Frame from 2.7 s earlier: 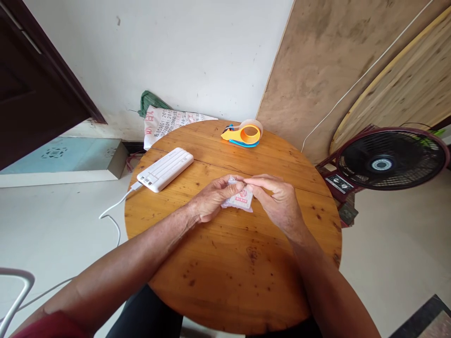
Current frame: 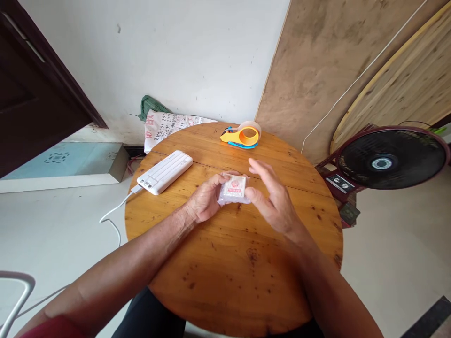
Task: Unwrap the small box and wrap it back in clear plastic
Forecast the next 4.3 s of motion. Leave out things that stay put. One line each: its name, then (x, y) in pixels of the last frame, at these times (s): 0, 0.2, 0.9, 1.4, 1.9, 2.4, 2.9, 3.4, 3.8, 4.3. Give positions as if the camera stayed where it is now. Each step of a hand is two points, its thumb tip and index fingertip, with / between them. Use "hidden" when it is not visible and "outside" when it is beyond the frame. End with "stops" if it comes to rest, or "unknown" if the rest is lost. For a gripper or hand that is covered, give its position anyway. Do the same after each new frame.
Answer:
small white box wrapped in clear plastic: (235, 189) (236, 191) (246, 205) (249, 209) (250, 206) (252, 209) (249, 208) stops
left hand: (232, 178)/(238, 176) (233, 180)/(239, 174) (245, 199)/(246, 186) (247, 210)/(257, 204) (248, 212)/(254, 204) (248, 210)/(252, 203) (246, 209)/(251, 202) (246, 209)/(252, 203) (240, 198)/(242, 192) (238, 194)/(236, 191)
right hand: (244, 191)/(246, 164) (239, 202)/(242, 166) (250, 215)/(246, 198) (248, 217)/(249, 198) (251, 217)/(252, 199) (247, 218)/(252, 195) (246, 220)/(252, 195) (247, 218)/(251, 194) (248, 219)/(253, 194) (259, 212)/(259, 196)

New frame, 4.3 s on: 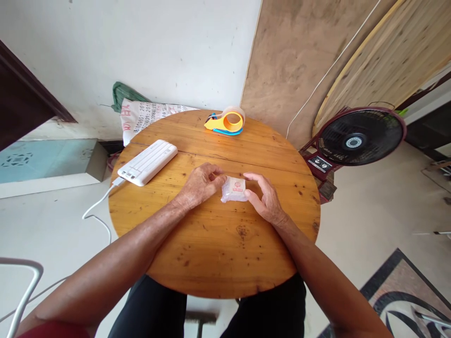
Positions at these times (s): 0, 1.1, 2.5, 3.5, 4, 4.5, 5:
right hand: (246, 191)/(246, 177) (283, 171)/(275, 179) unknown

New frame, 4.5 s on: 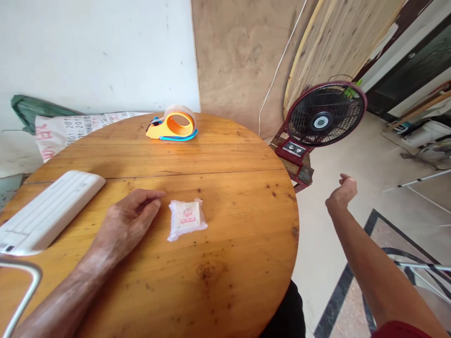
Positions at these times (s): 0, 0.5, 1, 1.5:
left hand: (161, 203)/(160, 199) (154, 201)/(161, 194) (155, 203)/(165, 194) (179, 219)/(173, 188)
right hand: (350, 184)/(339, 177) (362, 147)/(329, 140) (202, 158)/(197, 162) (189, 193)/(194, 194)

